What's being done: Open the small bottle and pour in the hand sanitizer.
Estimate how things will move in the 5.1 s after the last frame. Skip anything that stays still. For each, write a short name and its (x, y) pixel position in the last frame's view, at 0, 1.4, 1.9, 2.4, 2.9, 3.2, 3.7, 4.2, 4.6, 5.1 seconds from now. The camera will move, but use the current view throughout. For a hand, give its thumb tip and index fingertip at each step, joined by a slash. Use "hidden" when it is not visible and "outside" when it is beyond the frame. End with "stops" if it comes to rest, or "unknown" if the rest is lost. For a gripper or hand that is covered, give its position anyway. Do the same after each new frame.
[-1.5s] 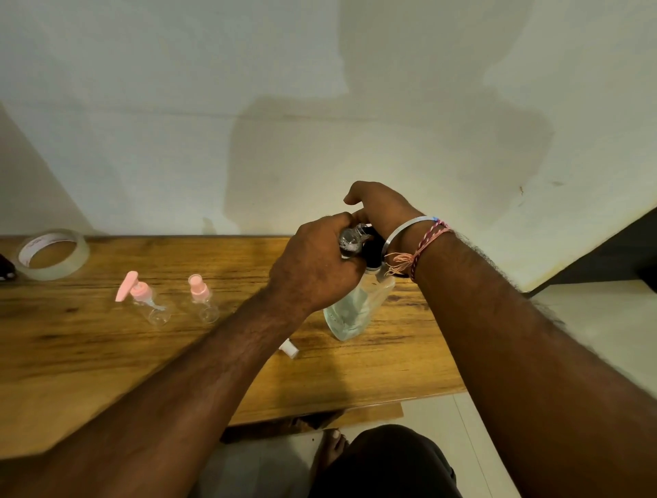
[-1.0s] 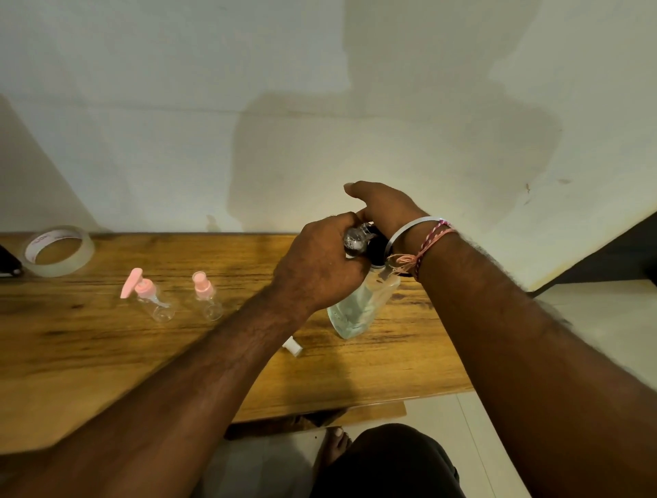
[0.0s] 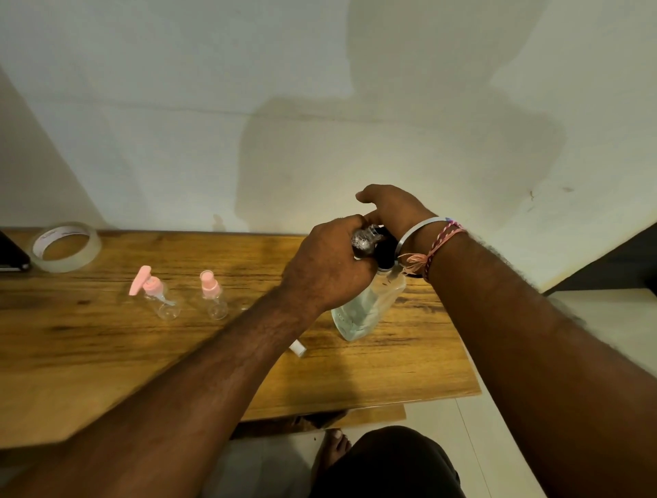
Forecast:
small clear spray bottle: (362, 244) (362, 244) (361, 245) (350, 256) (316, 326) (276, 364) (263, 343) (264, 314) (273, 310) (278, 312)
white spray cap with tube: (298, 348) (298, 348) (298, 348) (298, 348) (298, 348) (298, 348) (292, 338) (298, 304) (288, 294) (317, 284)
left hand: (382, 253)/(380, 239) (381, 253)/(379, 243) (380, 253)/(379, 241) (358, 268)/(359, 256) (335, 333)/(333, 326) (294, 373)/(289, 362) (279, 348)/(276, 338) (282, 315)/(280, 311) (296, 309)/(289, 306) (296, 313)/(290, 309)
right hand: (358, 196)/(355, 218) (360, 202)/(360, 219) (364, 200)/(358, 216) (383, 193)/(375, 218) (394, 319)/(398, 320) (327, 357)/(330, 362) (286, 341)/(291, 335) (295, 308)/(298, 289) (281, 302)/(286, 280) (306, 288)/(310, 270)

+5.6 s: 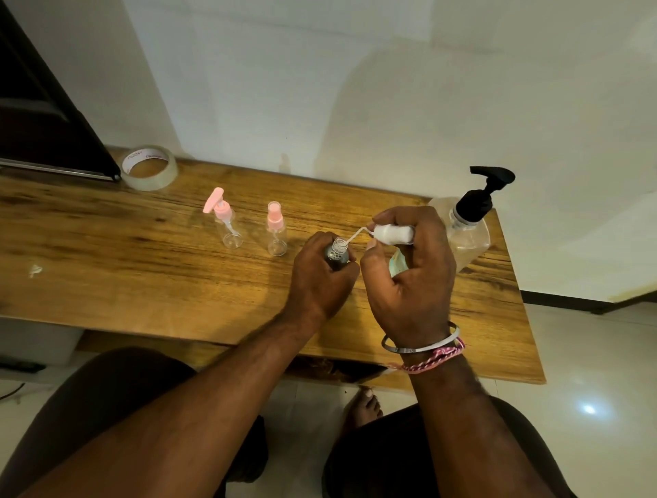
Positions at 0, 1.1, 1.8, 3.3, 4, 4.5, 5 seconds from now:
small clear spray bottle: (337, 255) (335, 251) (346, 240) (344, 235) (347, 238) (349, 238) (344, 238)
white spray cap with tube: (390, 234) (350, 229) (351, 214) (350, 194) (351, 196) (353, 196) (347, 196)
left hand: (355, 258)/(349, 258) (363, 253)/(356, 222) (370, 243)/(370, 212) (368, 233)/(366, 228) (370, 234)/(364, 235) (374, 231)/(374, 222) (367, 234)/(364, 230)
right hand: (377, 242)/(382, 225) (346, 237)/(345, 222) (357, 230)/(350, 214) (343, 218)/(353, 190) (342, 219)/(357, 199) (343, 220)/(353, 196) (342, 217)/(354, 204)

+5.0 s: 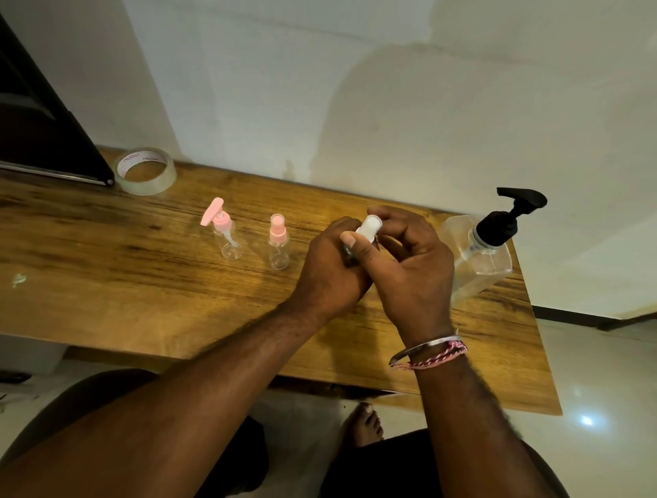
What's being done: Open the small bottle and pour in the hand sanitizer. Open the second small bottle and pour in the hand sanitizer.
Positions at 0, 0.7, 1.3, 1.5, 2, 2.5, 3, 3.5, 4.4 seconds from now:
small clear spray bottle: (352, 256) (360, 261) (357, 251) (359, 260) (364, 255) (361, 257) (356, 259) (341, 263) (337, 205)
white spray cap with tube: (369, 229) (377, 233) (371, 225) (378, 229) (382, 227) (377, 229) (377, 232) (345, 238) (342, 189)
small clear spray bottle: (279, 255) (279, 255) (279, 255) (279, 255) (279, 255) (279, 255) (279, 255) (279, 255) (297, 216)
pink spray cap with tube: (278, 228) (278, 228) (278, 228) (278, 228) (278, 228) (278, 228) (278, 228) (278, 228) (299, 198)
left hand: (377, 252)/(374, 248) (387, 248)/(389, 240) (374, 261)/(382, 260) (372, 280)/(374, 281) (377, 269)/(386, 262) (371, 268)/(378, 271) (377, 260)/(369, 239) (325, 280)/(325, 258) (310, 208)/(290, 200)
right hand: (352, 236)/(365, 221) (350, 237)/(365, 215) (361, 237)/(362, 220) (365, 240)/(350, 232) (362, 233)/(356, 224) (361, 236)/(353, 227) (356, 235)/(358, 222) (324, 267)/(334, 230) (322, 209)/(335, 195)

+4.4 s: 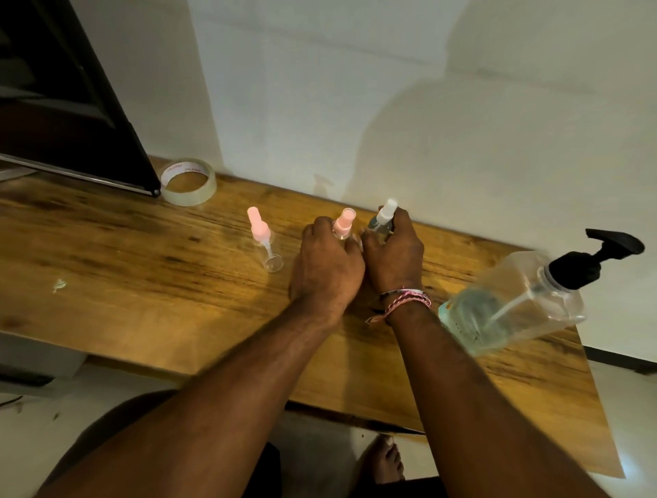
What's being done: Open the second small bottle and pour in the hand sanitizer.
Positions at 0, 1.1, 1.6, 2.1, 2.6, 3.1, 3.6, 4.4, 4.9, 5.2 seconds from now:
small clear spray bottle: (379, 228) (380, 209) stops
white spray cap with tube: (387, 212) (390, 184) stops
small clear spray bottle: (340, 237) (348, 243) (376, 303) (375, 291) (368, 273) (366, 277) (363, 280) (350, 294) (364, 310) (364, 309)
pink spray cap with tube: (345, 220) (352, 224) (364, 237) (378, 251) (395, 267) (400, 270) (401, 275) (400, 350) (395, 344) (395, 344)
left hand: (354, 230)/(333, 220) (361, 238)/(347, 231) (387, 313)/(370, 302) (384, 320)/(374, 325) (388, 295)/(378, 290) (381, 297)/(371, 291) (378, 303)/(366, 296) (367, 307)/(360, 299) (377, 326)/(372, 308) (378, 325)/(373, 303)
right hand: (364, 231)/(378, 218) (384, 229)/(389, 218) (384, 271)/(386, 301) (388, 265)/(398, 300) (380, 280)/(390, 249) (374, 273)/(385, 261) (373, 267)/(381, 278) (392, 352)/(387, 340) (383, 348)/(383, 323) (376, 342)/(386, 315)

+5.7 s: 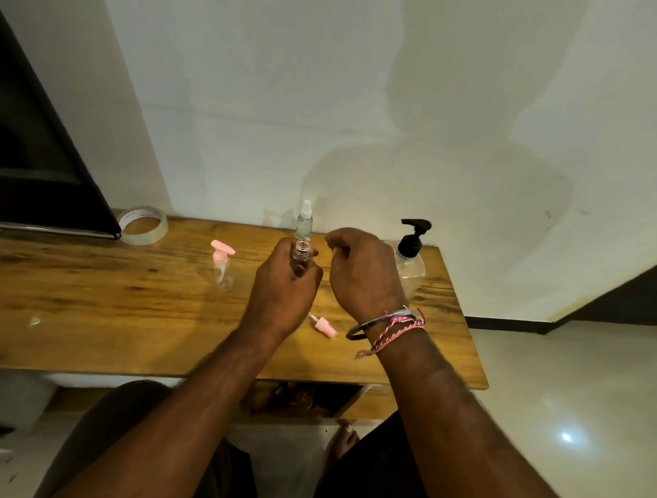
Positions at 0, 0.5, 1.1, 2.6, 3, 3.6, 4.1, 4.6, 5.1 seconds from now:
small clear spray bottle: (301, 258) (373, 232) (399, 230) (397, 235) stops
left hand: (314, 259)/(313, 246) (383, 242)/(379, 229) (408, 241)/(399, 221) (407, 244)/(398, 234) (406, 245)/(396, 235) (405, 243)/(398, 234) (402, 246)/(395, 234) (405, 239)/(398, 232) (405, 245)/(399, 238)
right hand: (343, 246)/(330, 233) (415, 194)/(401, 192) (401, 208)/(395, 222) (392, 201)/(390, 214) (391, 199)/(387, 211) (394, 198)/(392, 216) (392, 213)/(385, 218) (390, 203)/(390, 224) (396, 215)/(388, 220)

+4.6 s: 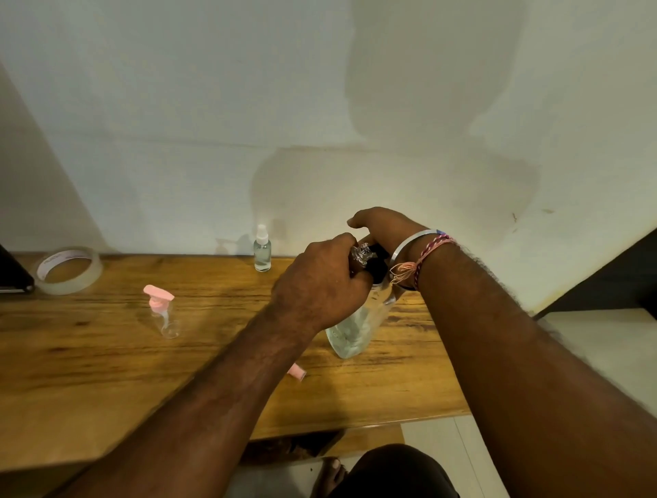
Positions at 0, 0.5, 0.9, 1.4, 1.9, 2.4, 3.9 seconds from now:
right hand: (348, 224)/(351, 245) (357, 236)/(349, 241) (346, 224)/(348, 243) (349, 220)/(349, 240) (345, 211)/(344, 233) (347, 209)/(344, 249) (342, 217)/(341, 236)

